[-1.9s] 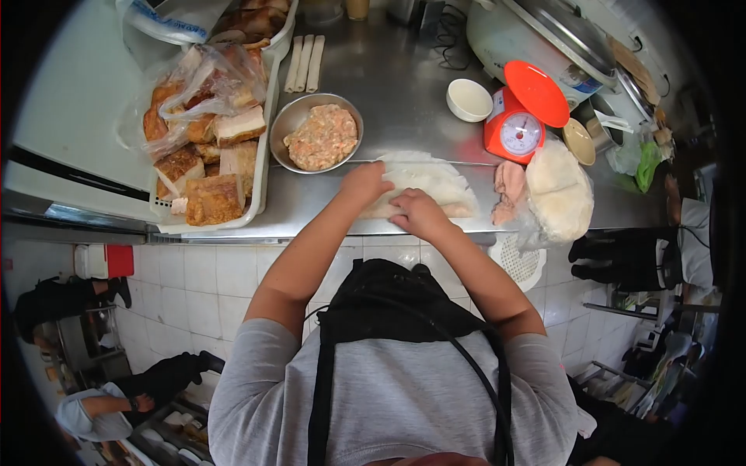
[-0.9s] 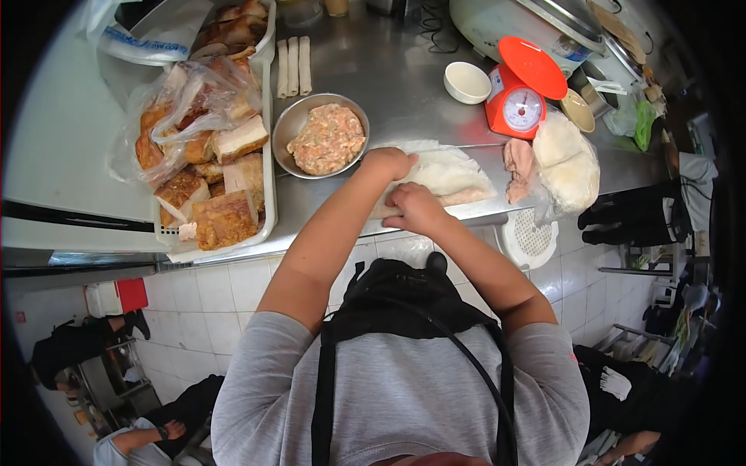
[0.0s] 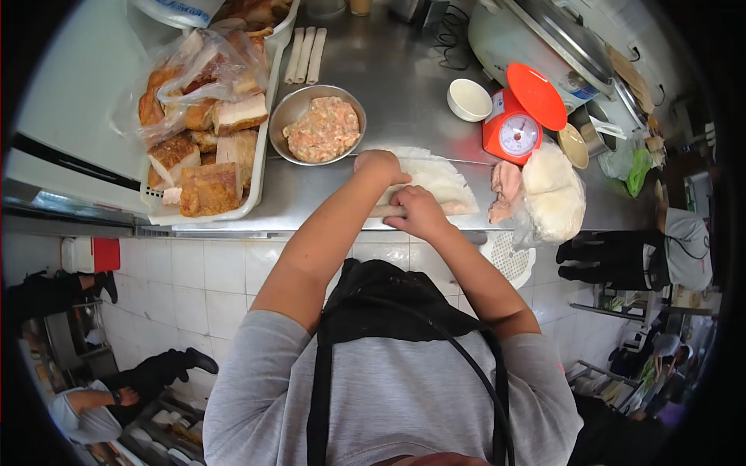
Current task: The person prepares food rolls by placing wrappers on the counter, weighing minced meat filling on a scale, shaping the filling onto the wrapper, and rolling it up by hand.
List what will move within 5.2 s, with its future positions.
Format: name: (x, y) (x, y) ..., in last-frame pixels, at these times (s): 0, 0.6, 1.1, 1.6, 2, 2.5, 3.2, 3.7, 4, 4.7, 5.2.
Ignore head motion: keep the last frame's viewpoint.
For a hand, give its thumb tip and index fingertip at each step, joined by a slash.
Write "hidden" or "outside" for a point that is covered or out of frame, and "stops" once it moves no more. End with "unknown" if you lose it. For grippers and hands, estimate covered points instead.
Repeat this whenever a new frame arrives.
meat-filled spring roll wrapper: (422, 184) (414, 198) (414, 199) (419, 199) (426, 201) (420, 199) (410, 192) (417, 188) (414, 192) (405, 199) (411, 193)
left hand: (411, 180)/(381, 171) (412, 179)/(381, 172) (412, 179)/(381, 169) (433, 158)/(406, 150) (442, 166)/(418, 149) (441, 165)/(417, 149) (436, 149)/(422, 144) (431, 153)/(423, 142) (419, 161)/(418, 147) (370, 224)/(369, 212) (368, 211)/(364, 200)
right hand: (390, 223)/(396, 206) (421, 224)/(424, 210) (442, 221)/(446, 206) (452, 223)/(457, 207) (452, 225)/(456, 211) (441, 221)/(445, 207) (411, 225)/(416, 211) (380, 225)/(387, 210) (373, 225)/(378, 210) (446, 223)/(451, 210) (457, 207)/(459, 201)

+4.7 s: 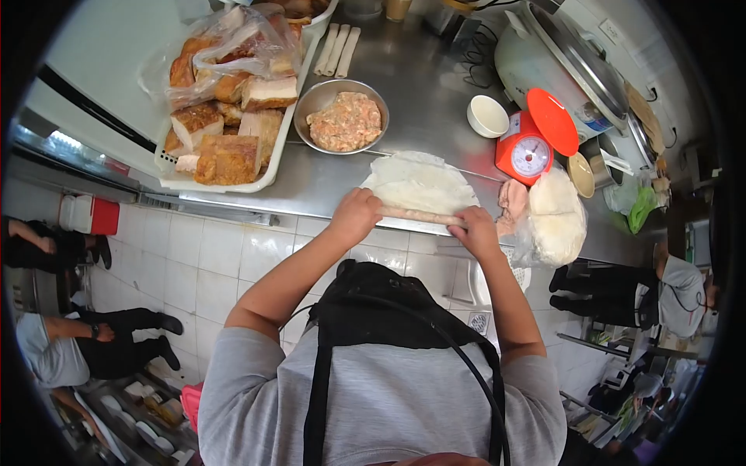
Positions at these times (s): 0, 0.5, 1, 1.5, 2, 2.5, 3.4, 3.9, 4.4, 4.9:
meat-filled spring roll wrapper: (415, 200) (422, 196) (418, 193) (424, 190) (419, 190) (425, 189) (426, 183) (427, 183) (425, 173) (435, 176)
left hand: (378, 220)/(379, 208) (378, 207)/(376, 195) (406, 213)/(411, 197) (388, 194)/(388, 187) (411, 200)/(415, 189) (391, 193)/(392, 182) (415, 194)/(419, 180) (413, 191)/(415, 179) (409, 173)/(410, 164) (427, 182)/(432, 173)
right hand: (451, 230)/(458, 218) (464, 215)/(466, 211) (419, 212)/(421, 200) (458, 202)/(461, 192) (424, 202)/(423, 189) (465, 204)/(466, 198) (439, 198)/(441, 183) (457, 200)/(459, 189) (451, 182)/(449, 172) (477, 137)/(486, 119)

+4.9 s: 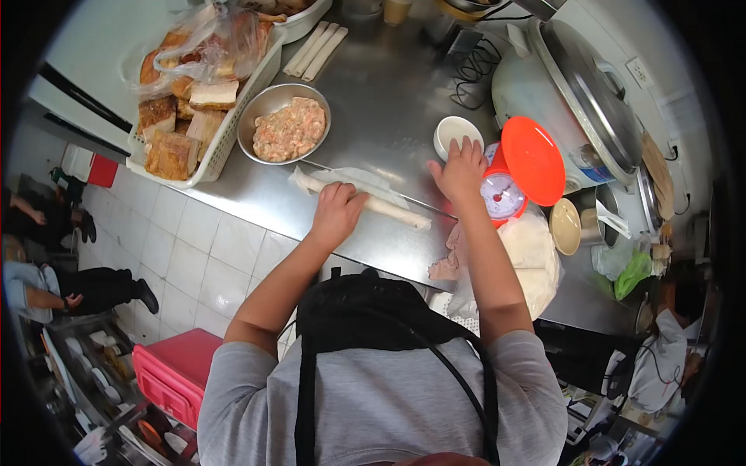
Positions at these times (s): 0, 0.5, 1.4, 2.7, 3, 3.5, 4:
meat-filled spring roll wrapper: (368, 200) (369, 201) (366, 199) (346, 194) (343, 194) (350, 197) (352, 197)
left hand: (359, 206)/(365, 197) (359, 207)/(366, 197) (359, 206)/(365, 196) (312, 193)/(310, 179) stops
right hand: (435, 163)/(451, 144) (410, 203)/(390, 194) (452, 174)/(440, 158) (372, 180)/(350, 176) (339, 178)/(317, 176) (449, 153)/(438, 135) (366, 187)/(348, 182)

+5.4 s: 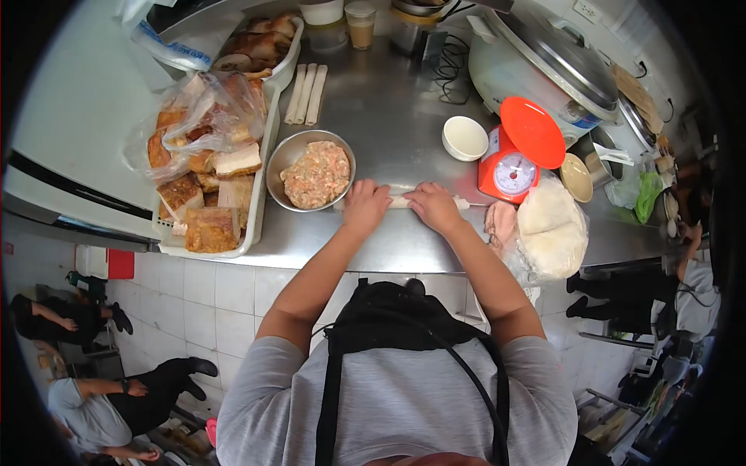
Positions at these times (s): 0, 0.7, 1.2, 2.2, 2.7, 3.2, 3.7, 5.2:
meat-filled spring roll wrapper: (399, 202) (400, 192) (403, 222) (433, 224) (434, 180) (428, 185) (425, 191) (428, 237)
left hand: (389, 202)/(387, 192) (394, 199)/(394, 187) (395, 224)/(394, 226) (464, 213)/(462, 205) (443, 176)/(439, 164) (434, 181)/(432, 167) (437, 190)/(434, 178) (464, 206)/(461, 199)
right hand: (411, 205)/(406, 198) (406, 200)/(400, 187) (405, 226)/(400, 211) (470, 197)/(459, 185) (442, 178)/(446, 171) (437, 184)/(437, 174) (449, 192)/(433, 177) (471, 199)/(467, 189)

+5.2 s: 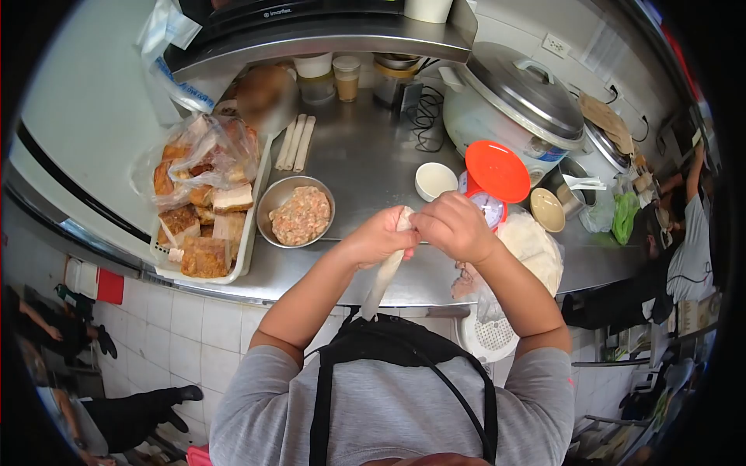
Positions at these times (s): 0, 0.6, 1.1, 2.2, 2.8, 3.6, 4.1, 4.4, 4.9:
meat-filled spring roll wrapper: (389, 263) (401, 220) (403, 218) (397, 226) (399, 250) (402, 238) (402, 239) (401, 235) (411, 220)
left hand: (421, 236)/(419, 231) (416, 230)/(413, 225) (418, 225)/(414, 222) (417, 239)/(421, 225) (416, 267)/(420, 264) (406, 239)/(406, 226) (409, 241)/(405, 236) (410, 237)/(410, 232) (422, 221)/(421, 214)
right hand: (425, 229)/(419, 220) (423, 231)/(413, 221) (421, 228)/(407, 214) (417, 218)/(414, 199) (418, 243)/(402, 235) (411, 236)/(412, 228) (409, 242)/(410, 230) (424, 248)/(409, 234) (424, 251)/(433, 205)

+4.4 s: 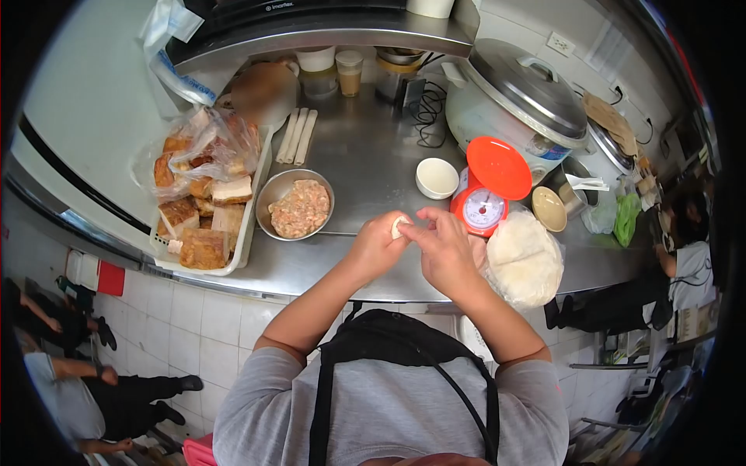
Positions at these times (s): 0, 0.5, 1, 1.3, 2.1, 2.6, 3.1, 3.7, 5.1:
meat-filled spring roll wrapper: (397, 228) (403, 214) (419, 222) (438, 231) (404, 241) (334, 143) (317, 140) stops
left hand: (408, 231)/(408, 226) (419, 216)/(419, 208) (436, 233)/(432, 199) (456, 233)/(441, 186) (415, 201)/(414, 209) (189, 177)/(188, 161) (144, 226)/(150, 214) (204, 209)/(212, 189) (503, 246)/(492, 244)
right hand: (421, 243)/(406, 228) (421, 246)/(431, 199) (444, 225)/(430, 201) (448, 221)/(442, 215) (420, 240)/(413, 197) (328, 142)/(327, 137) (313, 140)/(319, 128) (386, 192)/(389, 177) (530, 268)/(525, 270)

